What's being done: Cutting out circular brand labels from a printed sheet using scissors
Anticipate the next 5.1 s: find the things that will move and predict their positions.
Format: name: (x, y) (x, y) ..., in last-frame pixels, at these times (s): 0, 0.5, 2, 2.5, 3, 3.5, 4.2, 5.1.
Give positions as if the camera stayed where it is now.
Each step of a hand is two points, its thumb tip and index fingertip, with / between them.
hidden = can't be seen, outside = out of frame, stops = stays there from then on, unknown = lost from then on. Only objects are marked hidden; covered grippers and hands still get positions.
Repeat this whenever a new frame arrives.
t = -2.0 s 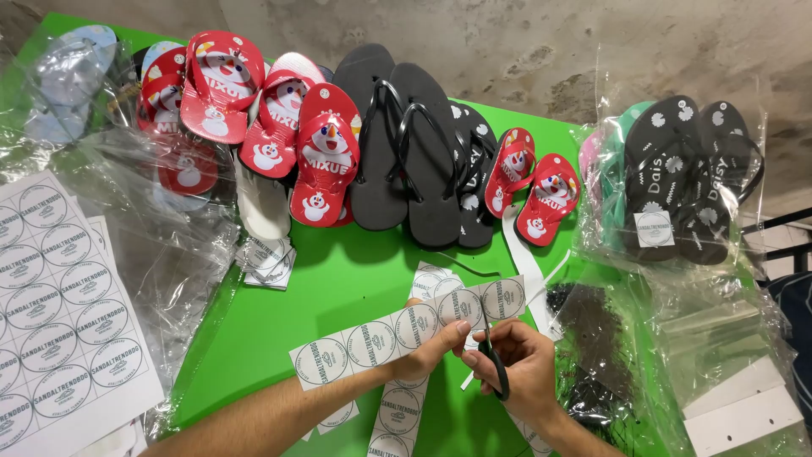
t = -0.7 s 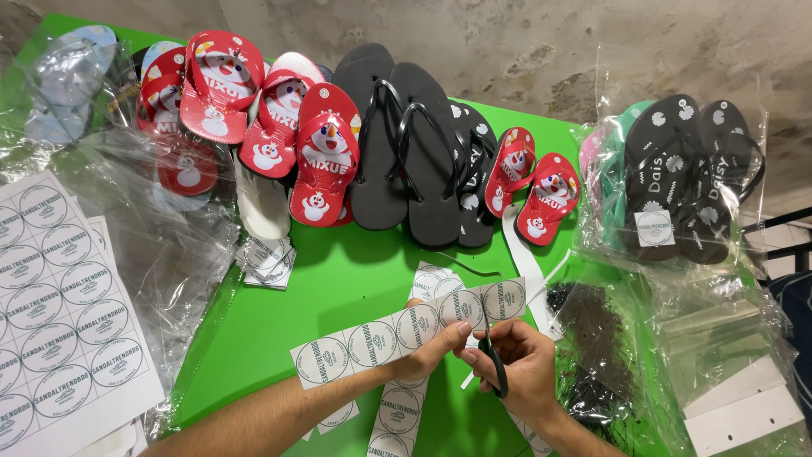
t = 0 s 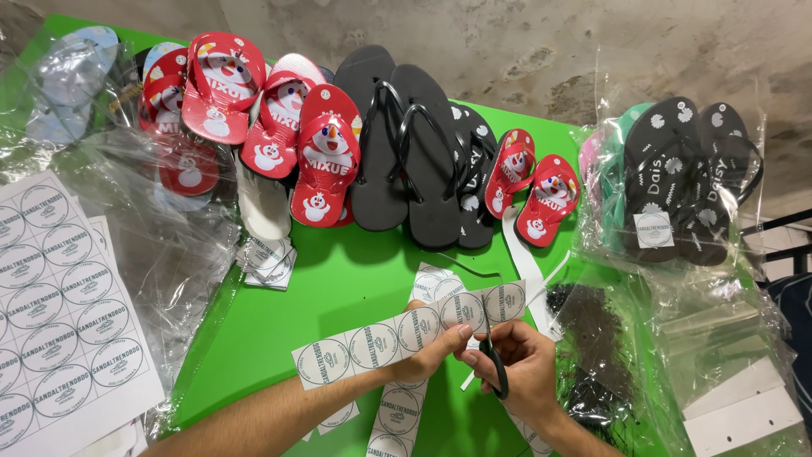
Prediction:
strip of round brand labels: (410, 334) (411, 335) (412, 333) (391, 334) (387, 325) (389, 295) stops
left hand: (468, 327)/(455, 356) (469, 328)/(456, 357) (469, 328)/(454, 357) (469, 325)/(453, 354) (463, 328)/(443, 357) (453, 324)/(433, 353) stops

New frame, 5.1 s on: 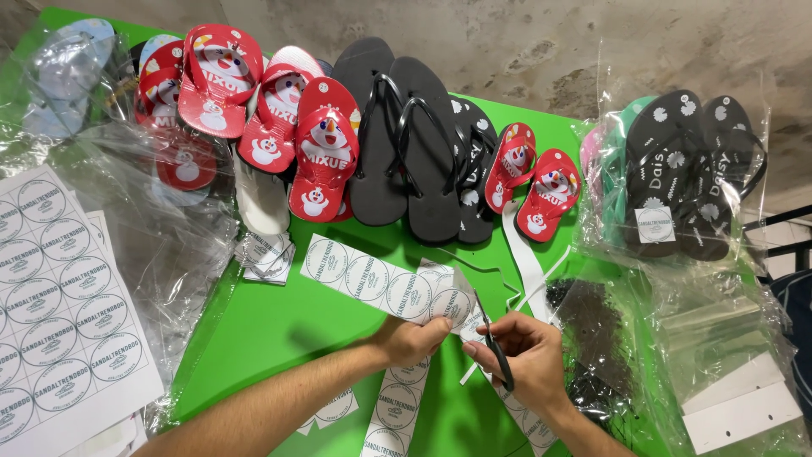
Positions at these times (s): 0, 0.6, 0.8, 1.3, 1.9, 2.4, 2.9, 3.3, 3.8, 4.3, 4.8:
black-handled scissors: (494, 343) (516, 331) (532, 319) (505, 340) (478, 345) (481, 343) (479, 342) (481, 343) (489, 344) (496, 344) (487, 358)
strip of round brand labels: (388, 284) (405, 300) (428, 278) (412, 266) (419, 269) (433, 285) (429, 283) (428, 284) (432, 278) (429, 301) (410, 326)
left hand: (449, 320)/(431, 347) (473, 332)/(488, 342) (461, 312)/(442, 334) (442, 274)/(448, 290) (454, 276)/(459, 293) (468, 300)/(449, 296) (466, 296)/(461, 299) (465, 300)/(444, 286) (462, 305)/(443, 259) (424, 247)/(457, 269) (441, 316)/(448, 336)
right hand: (467, 351)/(480, 341) (484, 335)/(498, 316) (501, 319)/(520, 302) (478, 347)/(480, 329) (454, 354)/(468, 341) (456, 350)/(470, 339) (453, 350)/(470, 340) (455, 349)/(471, 340) (464, 349)/(476, 339) (473, 355)/(485, 348) (464, 367)/(478, 360)

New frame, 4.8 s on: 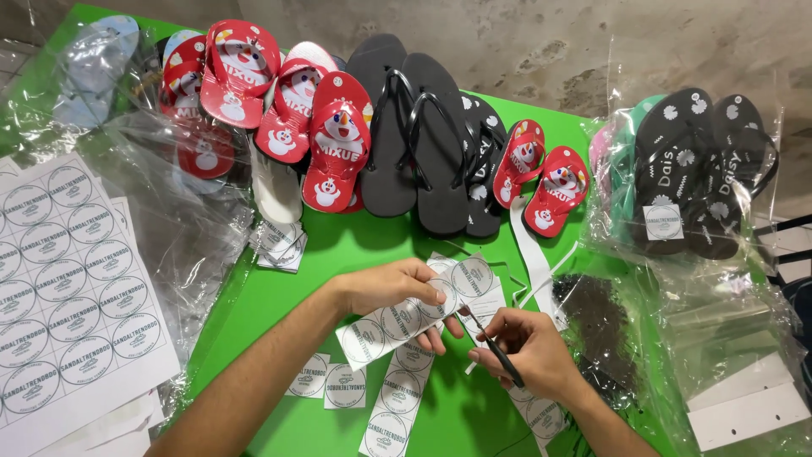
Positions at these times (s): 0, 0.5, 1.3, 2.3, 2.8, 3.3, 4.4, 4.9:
strip of round brand labels: (417, 312) (417, 310) (421, 312) (433, 306) (431, 307) (429, 308) stops
left hand: (447, 303)/(454, 323) (454, 305)/(452, 318) (459, 304)/(453, 315) (466, 298)/(458, 305) (463, 300)/(458, 306) (461, 300)/(455, 308) (459, 302)/(452, 309) (459, 306)/(449, 313)

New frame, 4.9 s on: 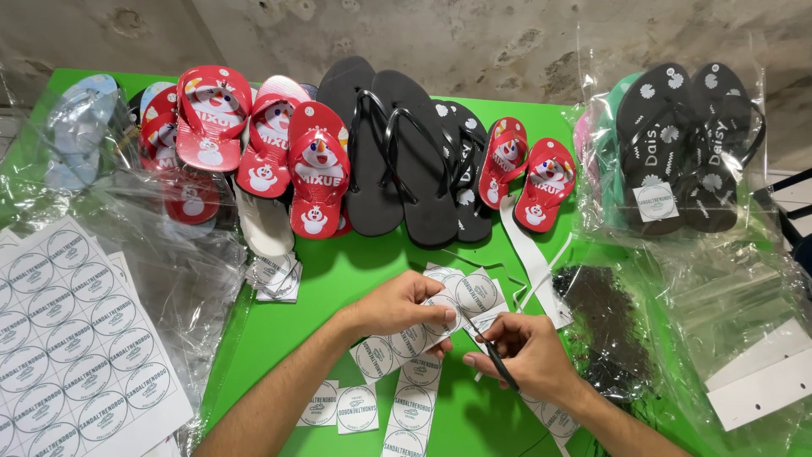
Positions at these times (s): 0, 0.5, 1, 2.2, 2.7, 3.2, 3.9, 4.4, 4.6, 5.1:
left hand: (456, 316)/(447, 324) (455, 311)/(447, 321) (456, 313)/(447, 323) (458, 317)/(446, 327) (458, 318)/(445, 330) (457, 312)/(433, 329) (458, 315)/(437, 333) (458, 315)/(419, 320) stops

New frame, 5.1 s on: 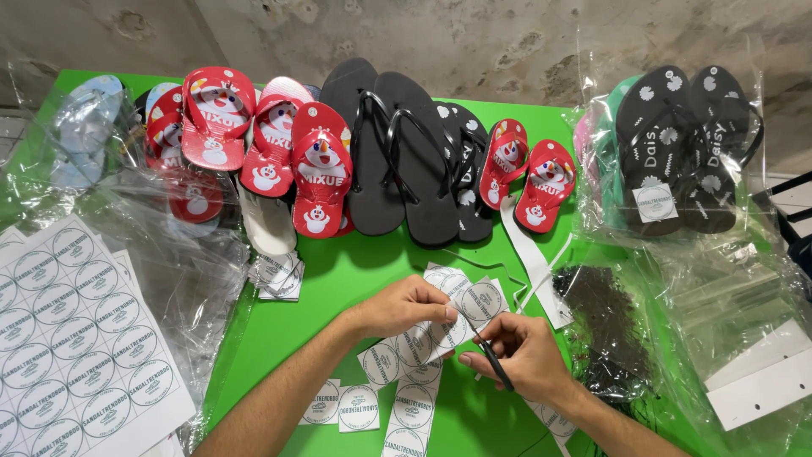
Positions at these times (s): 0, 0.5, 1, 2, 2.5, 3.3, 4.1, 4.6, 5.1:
black-handled scissors: (487, 348) (487, 349) (487, 349) (495, 336) (497, 334) (515, 336) (496, 344) stops
strip of round brand labels: (431, 333) (431, 334) (428, 334) (411, 346) (412, 347) (444, 309) (439, 300) stops
left hand: (459, 316)/(423, 324) (459, 317)/(426, 328) (457, 318)/(432, 334) (460, 318)/(435, 335) (463, 331)/(443, 341) (462, 314)/(452, 320) (456, 299)/(443, 315) (455, 297)/(440, 310) (455, 297)/(433, 309)
right hand: (462, 361)/(477, 348) (461, 361)/(478, 348) (461, 362)/(479, 348) (470, 345)/(484, 334) (468, 344)/(480, 322) (492, 344)/(500, 332) (470, 358)/(487, 348) (471, 354)/(486, 344) (471, 352)/(487, 344)

